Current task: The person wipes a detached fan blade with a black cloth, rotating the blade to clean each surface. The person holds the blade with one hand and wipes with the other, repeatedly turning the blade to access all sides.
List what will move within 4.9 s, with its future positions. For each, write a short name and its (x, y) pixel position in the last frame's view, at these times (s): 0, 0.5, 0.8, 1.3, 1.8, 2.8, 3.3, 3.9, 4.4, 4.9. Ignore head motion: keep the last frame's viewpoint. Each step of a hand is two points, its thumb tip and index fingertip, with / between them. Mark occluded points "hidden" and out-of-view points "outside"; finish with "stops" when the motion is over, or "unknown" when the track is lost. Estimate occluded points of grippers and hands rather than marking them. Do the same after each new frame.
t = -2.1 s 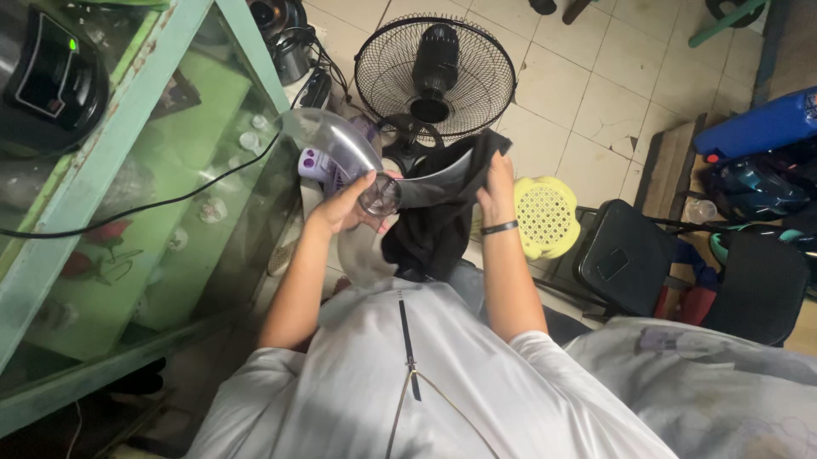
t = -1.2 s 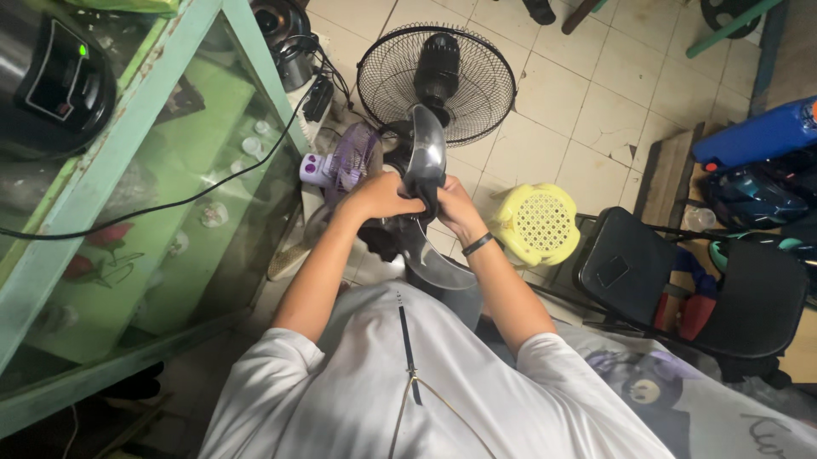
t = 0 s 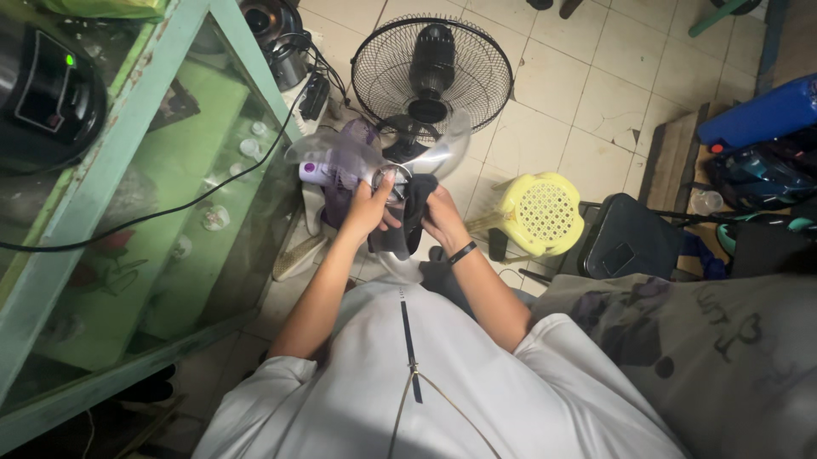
clear plastic fan blade: (393, 182) (381, 189) (382, 190) (384, 174) (387, 180) (417, 187) (397, 191) (385, 189) (356, 200) (393, 183)
black cloth: (406, 217) (424, 200) (440, 198) (436, 200) (420, 205) (395, 220) (387, 225) (424, 195) (456, 193) (433, 188)
left hand: (392, 174)/(394, 175) (381, 182)/(381, 173) (385, 182)/(384, 172) (382, 162)/(383, 160) (386, 172)/(385, 167) (417, 204)/(376, 203) (375, 190)/(388, 188) (391, 187)/(392, 173) (365, 200)/(369, 183) (402, 176)/(401, 163)
right hand: (417, 187)/(412, 182) (459, 144)/(455, 141) (472, 137)/(467, 140) (470, 152)/(459, 152) (452, 158)/(447, 155) (430, 174)/(425, 176) (423, 167)/(413, 170) (459, 148)/(451, 148) (496, 153)/(485, 151) (433, 184)/(415, 175)

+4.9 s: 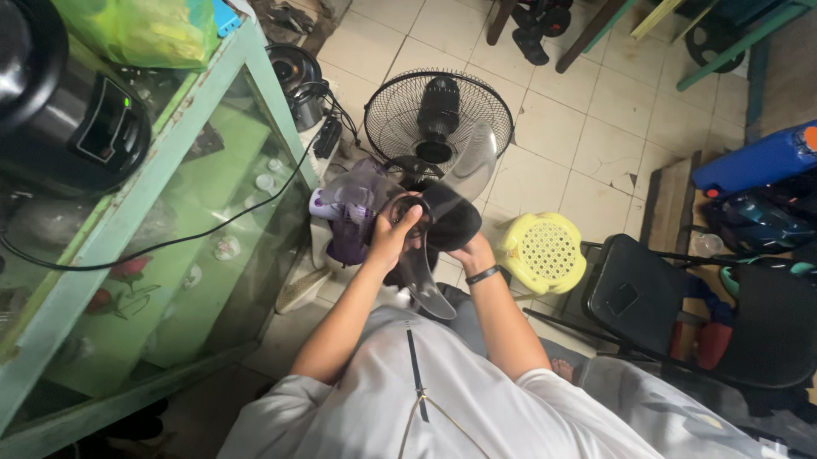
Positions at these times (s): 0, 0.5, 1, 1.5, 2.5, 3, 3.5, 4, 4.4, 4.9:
clear plastic fan blade: (408, 214) (401, 230) (402, 240) (403, 225) (402, 205) (410, 201) (405, 195) stops
black cloth: (444, 219) (423, 211) (448, 234) (457, 236) (410, 253) stops
left hand: (417, 208)/(416, 197) (413, 228)/(406, 209) (415, 245)/(411, 225) (413, 227)/(412, 210) (397, 200)/(410, 197) (417, 205)/(417, 193) (414, 200)/(406, 179) (416, 196)/(418, 199) (422, 200)/(410, 197) (422, 195)/(409, 185)
right hand: (445, 216)/(428, 208) (455, 188)/(450, 183) (491, 180)/(478, 190) (522, 181)/(507, 178) (423, 206)/(412, 216) (433, 209)/(417, 217) (419, 216)/(408, 219) stops

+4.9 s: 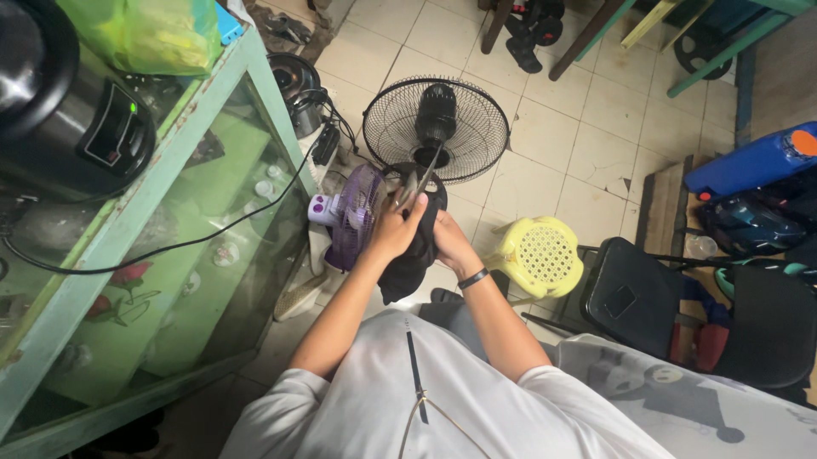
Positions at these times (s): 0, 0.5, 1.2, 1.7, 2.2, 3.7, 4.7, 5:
clear plastic fan blade: (411, 195) (411, 196) (408, 198) (404, 200) (395, 205) stops
left hand: (426, 197)/(412, 187) (422, 196)/(412, 199) (417, 199)/(408, 211) (388, 183)/(406, 194) (375, 181)/(399, 182) (378, 194)/(402, 193) (373, 192)/(399, 196) (363, 189)/(396, 191)

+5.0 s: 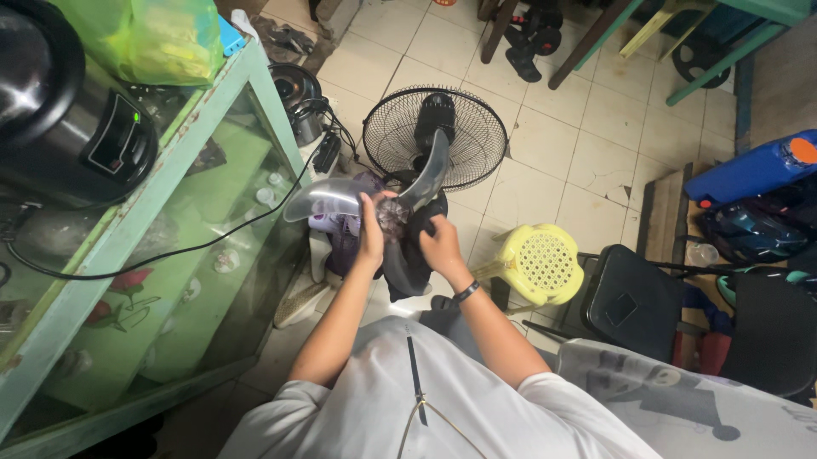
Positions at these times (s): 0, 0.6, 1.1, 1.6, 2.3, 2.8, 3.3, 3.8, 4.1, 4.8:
clear plastic fan blade: (393, 215) (399, 219) (397, 233) (396, 228) (411, 214) (397, 214) (405, 206) (395, 214) (367, 202) (399, 207)
black cloth: (411, 252) (417, 254) (436, 226) (447, 231) (441, 209) (447, 234) (403, 262) (399, 269) (398, 284) (411, 278)
left hand: (361, 194)/(394, 196) (371, 198)/(404, 200) (380, 214)/(406, 219) (370, 199)/(403, 211) (394, 190)/(413, 195) (376, 187)/(399, 193) (385, 182)/(405, 188) (371, 191)/(394, 196) (339, 179)/(362, 181) (380, 226)/(385, 183)
right hand: (423, 229)/(421, 219) (426, 208)/(421, 212) (460, 175)/(456, 178) (479, 169)/(472, 175) (459, 177)/(455, 175) (473, 181)/(465, 181) (410, 242)/(401, 243) (407, 246)/(398, 248) (409, 260)/(403, 262) (462, 238)/(457, 238)

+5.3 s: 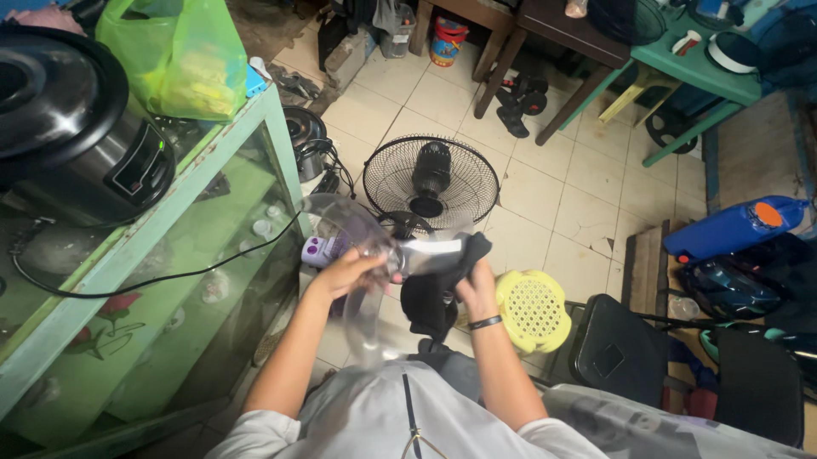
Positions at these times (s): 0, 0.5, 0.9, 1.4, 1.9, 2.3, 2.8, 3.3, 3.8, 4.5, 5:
clear plastic fan blade: (386, 259) (408, 253) (403, 257) (373, 276) (366, 254) (408, 263) (415, 259) (382, 263) (376, 247) (365, 247) (381, 239)
black cloth: (438, 287) (416, 279) (415, 271) (427, 275) (430, 270) (414, 282) (410, 266) (404, 263) (349, 289) (354, 287) (397, 263)
left hand: (383, 257)/(393, 243) (408, 251)/(408, 233) (409, 262)/(407, 242) (379, 282)/(383, 260) (379, 262)/(370, 234) (416, 299)/(416, 259) (405, 269)/(399, 276) (383, 258)/(387, 258) (375, 239)/(376, 244) (369, 239)/(372, 241) (379, 234)/(385, 236)
right hand: (473, 239)/(464, 240) (428, 257)/(421, 251) (433, 252)/(430, 249) (458, 229)/(454, 227) (470, 232)/(454, 226) (424, 255)/(415, 255) (438, 232)/(429, 234) (408, 253)/(402, 257) (369, 451)/(404, 406) (504, 319)/(511, 295) (413, 259)/(408, 255)

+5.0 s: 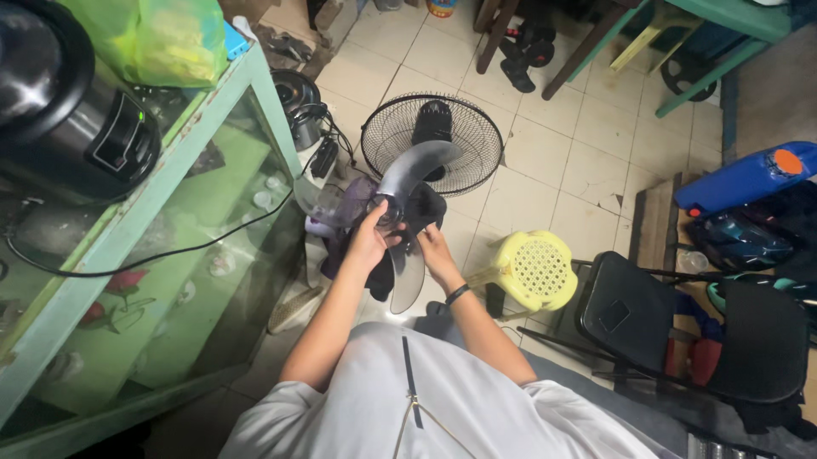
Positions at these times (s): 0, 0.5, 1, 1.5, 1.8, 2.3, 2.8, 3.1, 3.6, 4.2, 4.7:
clear plastic fan blade: (384, 212) (389, 203) (385, 198) (395, 207) (395, 204) (397, 214) (383, 219) (375, 200) (392, 191) (387, 184) (411, 191)
black cloth: (402, 236) (426, 234) (418, 228) (408, 242) (416, 244) (420, 282) (409, 270) (429, 253) (442, 246) (444, 254) (441, 256)
left hand: (382, 206)/(388, 208) (389, 200)/(377, 183) (371, 179)/(392, 175) (377, 185)/(393, 181) (376, 181)/(393, 176) (388, 190)/(409, 224) (386, 217)/(404, 212) (369, 202)/(388, 204) (373, 185)/(401, 189) (364, 177)/(402, 181) (386, 179)/(428, 184)
right hand: (418, 231)/(413, 227) (468, 197)/(454, 190) (395, 230)/(390, 213) (397, 240)/(390, 225) (400, 235)/(395, 220) (412, 215)/(411, 189) (395, 217)/(406, 189) (449, 206)/(459, 203) (462, 204)/(472, 196) (484, 212)/(483, 222) (468, 233)/(463, 218)

